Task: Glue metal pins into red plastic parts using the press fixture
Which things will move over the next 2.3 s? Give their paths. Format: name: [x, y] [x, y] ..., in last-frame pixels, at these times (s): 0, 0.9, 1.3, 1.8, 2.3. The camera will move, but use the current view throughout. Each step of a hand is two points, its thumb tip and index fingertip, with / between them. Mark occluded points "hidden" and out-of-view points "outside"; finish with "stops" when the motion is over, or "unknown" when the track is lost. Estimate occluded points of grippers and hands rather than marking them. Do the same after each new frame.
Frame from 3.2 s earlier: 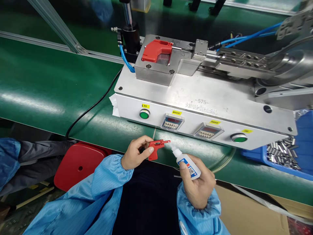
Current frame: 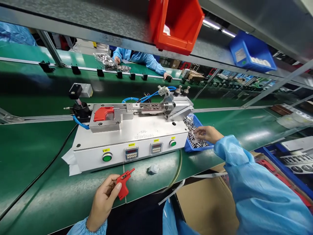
red plastic part: [103, 113] [103, 113] [103, 113] [103, 104] [102, 96]
red plastic part: [123, 183] [125, 175] stops
small metal pin: [195, 134] [118, 102] [116, 101] hidden hidden
left hand: [120, 180]/[122, 179] [123, 172]/[124, 173] [124, 172]/[125, 173] [124, 172]/[126, 172] [121, 174]/[124, 171]
right hand: [189, 133]/[194, 134] [120, 101]/[121, 104] [118, 101]/[113, 103] [113, 96]/[111, 99] [116, 95]/[109, 94]

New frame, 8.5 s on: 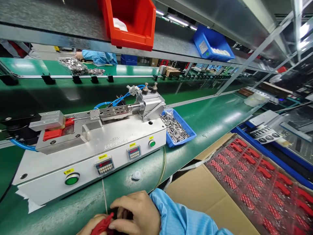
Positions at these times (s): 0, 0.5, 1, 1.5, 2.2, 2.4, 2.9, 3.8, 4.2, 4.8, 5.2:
white glue bottle: [136, 176] [136, 176] [136, 176] [141, 169] [129, 182] [129, 182] [129, 181] [127, 181] [126, 182] [130, 178] [131, 170]
red plastic part: [103, 225] [104, 212] [105, 204] [105, 195] [100, 195] [100, 195] [99, 195] [100, 196] [101, 194] [99, 198] [95, 194]
right hand: [106, 234]/[109, 214] [137, 194]/[135, 200] [138, 181]/[136, 171] [136, 172]/[134, 170] [122, 183]/[123, 183] [123, 183]/[124, 181] [124, 181]/[127, 183] [123, 181]/[126, 183] [124, 182]/[126, 182] [132, 179]/[127, 176] [128, 174]/[129, 169]

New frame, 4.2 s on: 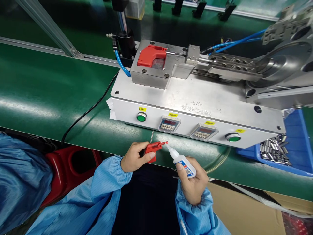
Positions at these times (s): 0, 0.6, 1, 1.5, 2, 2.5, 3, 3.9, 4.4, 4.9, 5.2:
white glue bottle: [183, 164] [185, 161] [192, 156] stops
red plastic part: [151, 55] [151, 55] [151, 55] [151, 55] [151, 55] [151, 55] [151, 55] [151, 55] [151, 55] [156, 46] [178, 27]
red plastic part: [153, 151] [150, 151] [150, 147] [146, 150] [147, 151] [155, 148] [155, 145] [154, 145] [155, 143] [155, 142] [154, 141]
small metal pin: hidden hidden hidden hidden hidden outside [179, 43] [179, 41] [182, 47] hidden hidden
left hand: [155, 152]/[154, 154] [152, 152]/[149, 151] [152, 148]/[150, 150] [150, 150]/[148, 151] [150, 151]/[148, 149] [157, 147]/[155, 149] [157, 144]/[154, 146] stops
right hand: [178, 160]/[176, 159] [181, 159]/[178, 153] [181, 154]/[183, 149] [198, 165]/[201, 154] [267, 140]/[271, 142] unknown

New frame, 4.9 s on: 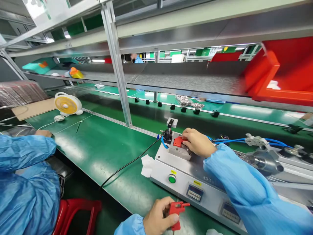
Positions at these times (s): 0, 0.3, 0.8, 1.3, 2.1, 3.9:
red plastic part: [179, 141] [190, 143] [211, 175] [213, 176] [211, 174] [123, 145]
red plastic part: [175, 214] [175, 212] [174, 166] [182, 142] [176, 144] [176, 144]
right hand: [182, 138]/[181, 141] [195, 142]/[193, 142] [219, 175]/[216, 173] [221, 174]/[218, 174] [257, 202]/[254, 199] unknown

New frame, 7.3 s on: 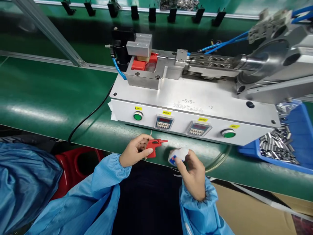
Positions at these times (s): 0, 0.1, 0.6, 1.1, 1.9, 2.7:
white glue bottle: [178, 157] [175, 161] [170, 160] [172, 160] [172, 160] [180, 153]
red plastic part: [153, 146] [153, 146] [152, 145] [153, 145] [152, 146] [146, 152]
left hand: [155, 149]/[153, 141] [154, 149]/[153, 141] [153, 148]/[152, 141] [153, 148]/[152, 141] [152, 149]/[153, 140] [147, 150]/[147, 143]
right hand: [176, 153]/[174, 150] [171, 156]/[169, 155] [167, 156]/[165, 157] [167, 156]/[166, 157] [168, 156]/[166, 157] [181, 158]/[184, 146]

